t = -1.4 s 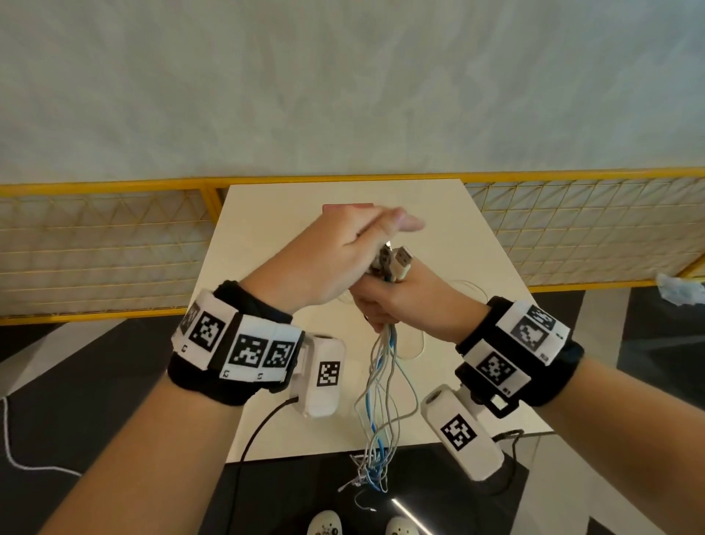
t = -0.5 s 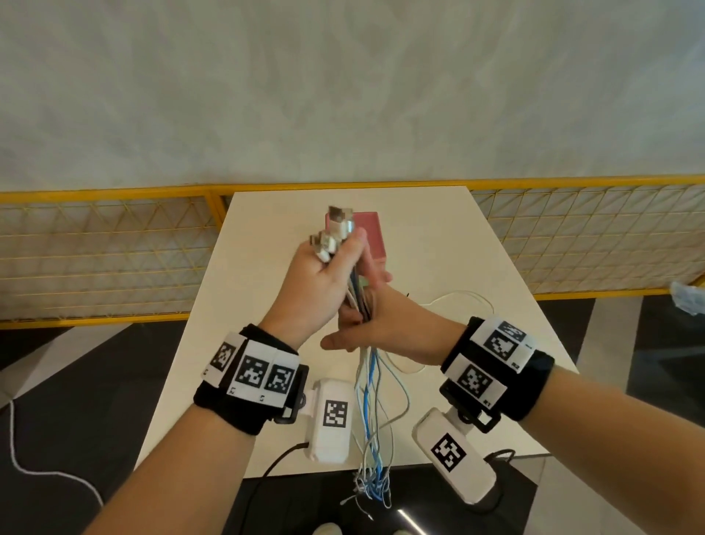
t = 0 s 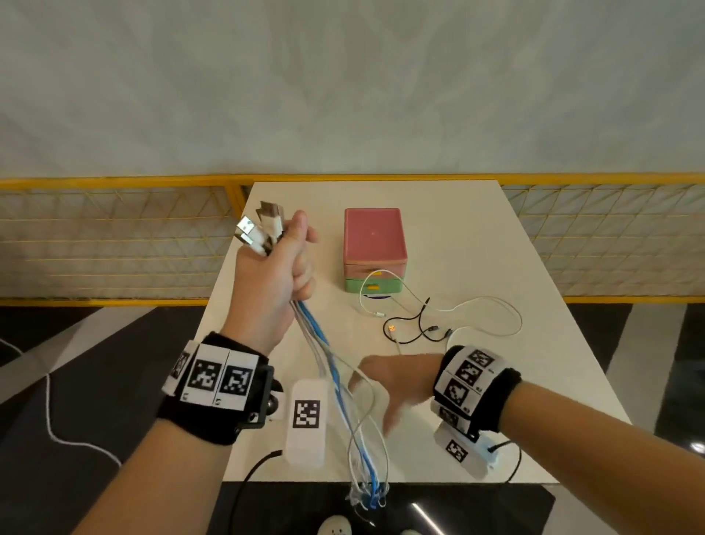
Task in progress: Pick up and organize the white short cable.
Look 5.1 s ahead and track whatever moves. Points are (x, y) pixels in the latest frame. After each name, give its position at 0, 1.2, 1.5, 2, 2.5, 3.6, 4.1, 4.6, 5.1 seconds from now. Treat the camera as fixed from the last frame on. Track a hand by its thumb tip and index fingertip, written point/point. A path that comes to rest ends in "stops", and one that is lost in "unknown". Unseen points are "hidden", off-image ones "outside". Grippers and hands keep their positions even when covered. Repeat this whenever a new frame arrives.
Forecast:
bundle of white, grey and blue cables: (313, 331) (330, 361) (350, 365) (309, 306) (337, 335) (352, 385) (293, 347) (298, 387) (321, 409)
short white cable: (468, 301) (421, 380) (426, 390) (459, 294) (484, 241) (522, 323) (515, 196) (469, 445) outside
left hand: (298, 216)/(311, 243) (388, 281)/(391, 258) (402, 260)/(390, 281) (296, 172)/(288, 217) (383, 196)/(378, 231) (433, 275)/(481, 183) (320, 183)/(325, 216) (382, 287)/(384, 296) (412, 301)/(380, 342)
right hand: (379, 430)/(353, 388) (380, 275)/(370, 278) (390, 305)/(379, 310) (433, 305)/(433, 327) (458, 233)/(456, 239) (441, 284)/(484, 325) (532, 201)/(508, 225) (458, 464)/(477, 480) (446, 327)/(442, 320)

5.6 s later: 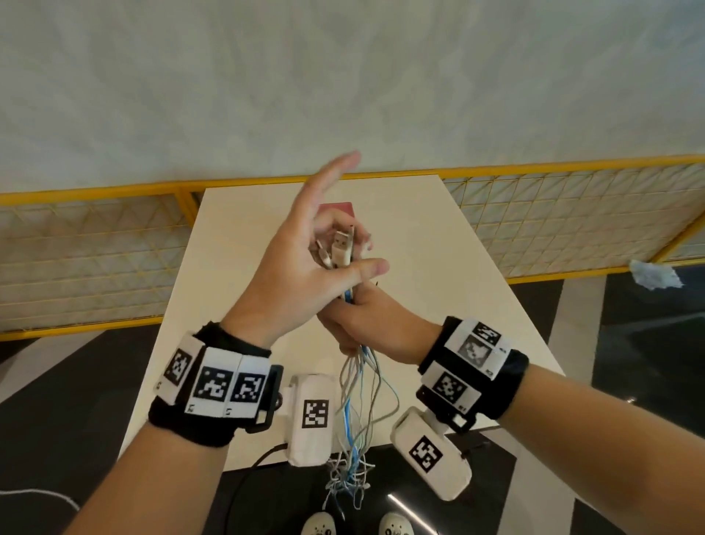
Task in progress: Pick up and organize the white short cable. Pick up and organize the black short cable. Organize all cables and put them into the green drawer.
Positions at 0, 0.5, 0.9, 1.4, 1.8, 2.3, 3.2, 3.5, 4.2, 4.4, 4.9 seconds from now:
bundle of white, grey and blue cables: (355, 370) (362, 355) (351, 340) (272, 308) (293, 305) (309, 324) (322, 303) (302, 290) (396, 339) (391, 332) (403, 338)
short black cable: (368, 311) (368, 311) (368, 311) (368, 311) (367, 316) (337, 316) (362, 361) (381, 334) (424, 271) (330, 264) (380, 333)
left hand: (386, 262)/(372, 183) (366, 250)/(400, 252) (369, 262)/(370, 266) (273, 225)/(256, 247) (297, 230)/(286, 254) (349, 242)/(343, 265) (333, 206)/(323, 246) (251, 189)/(264, 220) (340, 266)/(350, 278) (307, 231)/(312, 227) (329, 237)/(338, 231)
right hand: (317, 304)/(339, 321) (334, 296)/(340, 311) (314, 311)/(306, 283) (359, 344)/(360, 335) (378, 307)/(385, 318) (340, 278)/(338, 279) (297, 315)/(292, 304) (307, 312)/(322, 326) (328, 291)/(337, 303) (334, 282)/(349, 298) (333, 285)/(348, 303)

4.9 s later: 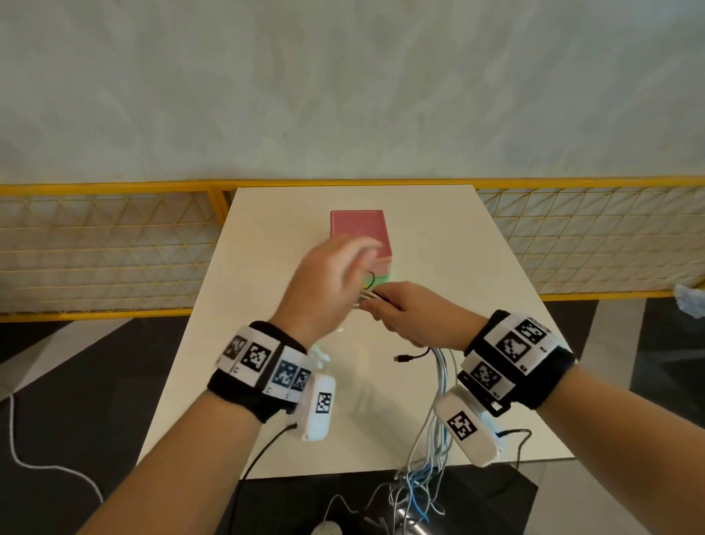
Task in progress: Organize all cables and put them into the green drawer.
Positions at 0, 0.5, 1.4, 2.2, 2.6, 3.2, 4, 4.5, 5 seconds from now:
bundle of white, grey and blue cables: (442, 364) (437, 354) (396, 229) (368, 176) (384, 206) (400, 254) (427, 318) (397, 281) (395, 266)
left hand: (369, 250)/(378, 244) (345, 223)/(348, 226) (355, 186)/(336, 228) (299, 136)/(292, 191) (356, 186)/(347, 223) (397, 262)/(395, 273) (400, 268)/(399, 276) (355, 278)/(358, 275) (382, 275)/(369, 277)
right hand: (368, 301)/(383, 320) (379, 288)/(399, 311) (390, 256)/(391, 251) (430, 270)/(429, 276) (454, 249)/(433, 213) (393, 255)/(377, 242) (398, 265)/(382, 252) (415, 298)/(411, 248) (408, 278)/(404, 270)

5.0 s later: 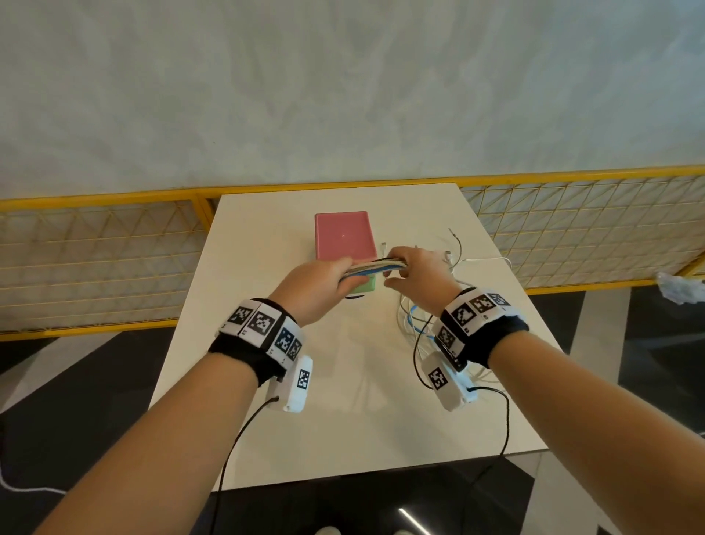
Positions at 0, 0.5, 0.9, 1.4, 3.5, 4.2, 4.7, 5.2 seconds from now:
bundle of white, grey and blue cables: (377, 267) (369, 272) (420, 279) (409, 263) (411, 332) (429, 271) (386, 263) (379, 240)
short black cable: hidden (388, 315) (378, 334) (379, 322) (381, 338) (410, 326) (429, 318) (395, 318)
left hand: (364, 276)/(352, 279) (369, 287)/(368, 279) (410, 263)/(395, 257) (366, 195)/(392, 198) (428, 246)/(414, 250) (418, 314)/(420, 240) (377, 270)/(384, 274) (372, 239)/(355, 266)
right hand: (391, 278)/(386, 270) (373, 280)/(365, 276) (379, 278)/(362, 269) (385, 252)/(384, 276) (365, 263)/(372, 246) (399, 344)/(396, 310) (388, 285)/(405, 273) (379, 251)/(380, 252)

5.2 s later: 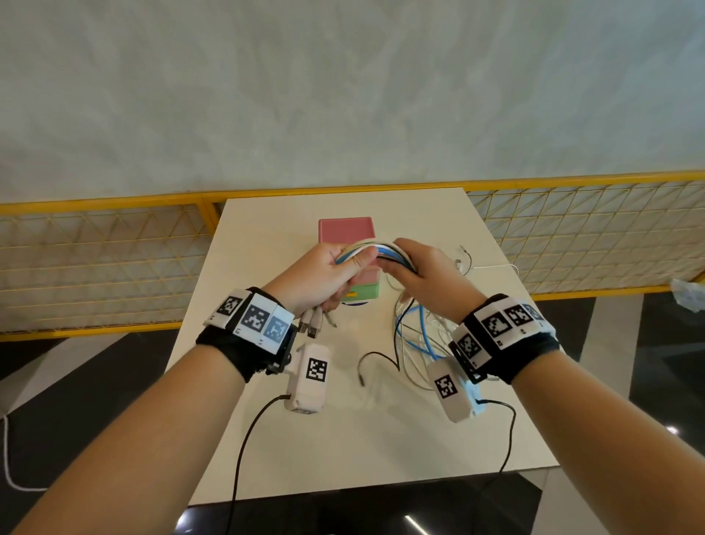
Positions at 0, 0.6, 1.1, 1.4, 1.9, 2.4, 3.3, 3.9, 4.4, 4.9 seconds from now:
bundle of white, grey and blue cables: (380, 250) (389, 253) (385, 240) (385, 234) (382, 230) (382, 231) (383, 233) (382, 234) (373, 236) (364, 211)
short black cable: (397, 331) (390, 325) (418, 315) (400, 317) (397, 308) (395, 309) (393, 307) (403, 306) (389, 310) (363, 323)
left hand: (373, 250)/(356, 277) (373, 239)/(366, 272) (370, 270)/(368, 268) (366, 284)/(361, 289) (371, 277)/(375, 274) (372, 272)/(378, 273) (378, 261)/(374, 269) (378, 242)/(378, 255) (368, 234)/(365, 246) (378, 240)/(370, 255)
right hand: (380, 262)/(381, 263) (381, 257)/(378, 248) (395, 241)/(396, 253) (399, 236)/(396, 247) (393, 231)/(388, 237) (391, 232)/(386, 235) (390, 234)/(384, 235) (380, 246)/(377, 242) (372, 252)/(371, 244) (369, 240)/(364, 259)

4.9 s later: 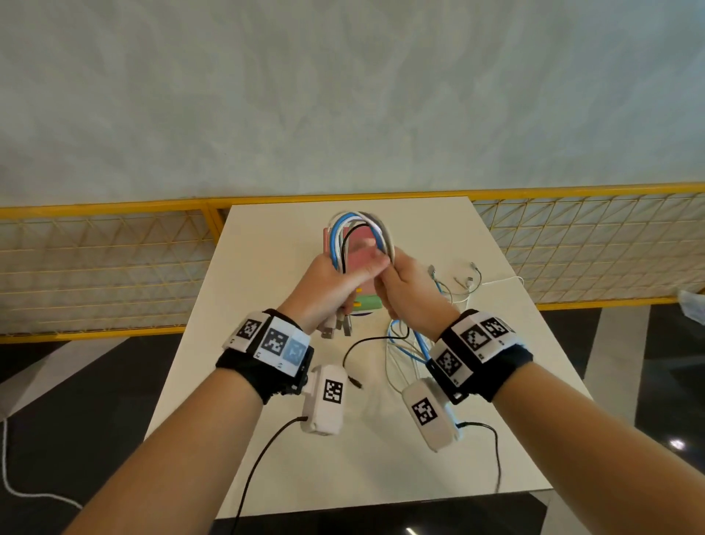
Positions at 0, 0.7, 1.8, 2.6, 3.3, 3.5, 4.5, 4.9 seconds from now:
bundle of white, grey and blue cables: (372, 224) (322, 230) (349, 269) (335, 254) (348, 268) (335, 262) (311, 224) (337, 262)
short black cable: (369, 339) (348, 307) hidden (301, 239) hidden hidden hidden hidden
left hand: (385, 254)/(378, 269) (332, 213)/(355, 229) (380, 292)/(357, 294) (343, 236)/(331, 261) (375, 262)/(371, 255) (352, 258)/(350, 267) (355, 217)/(329, 243) (367, 261)/(346, 282)
right hand: (377, 254)/(371, 273) (358, 272)/(347, 253) (366, 272)/(358, 239) (384, 281)/(379, 287) (367, 252)/(340, 248) (355, 252)/(340, 236) (362, 298)/(354, 306) (376, 281)/(365, 282)

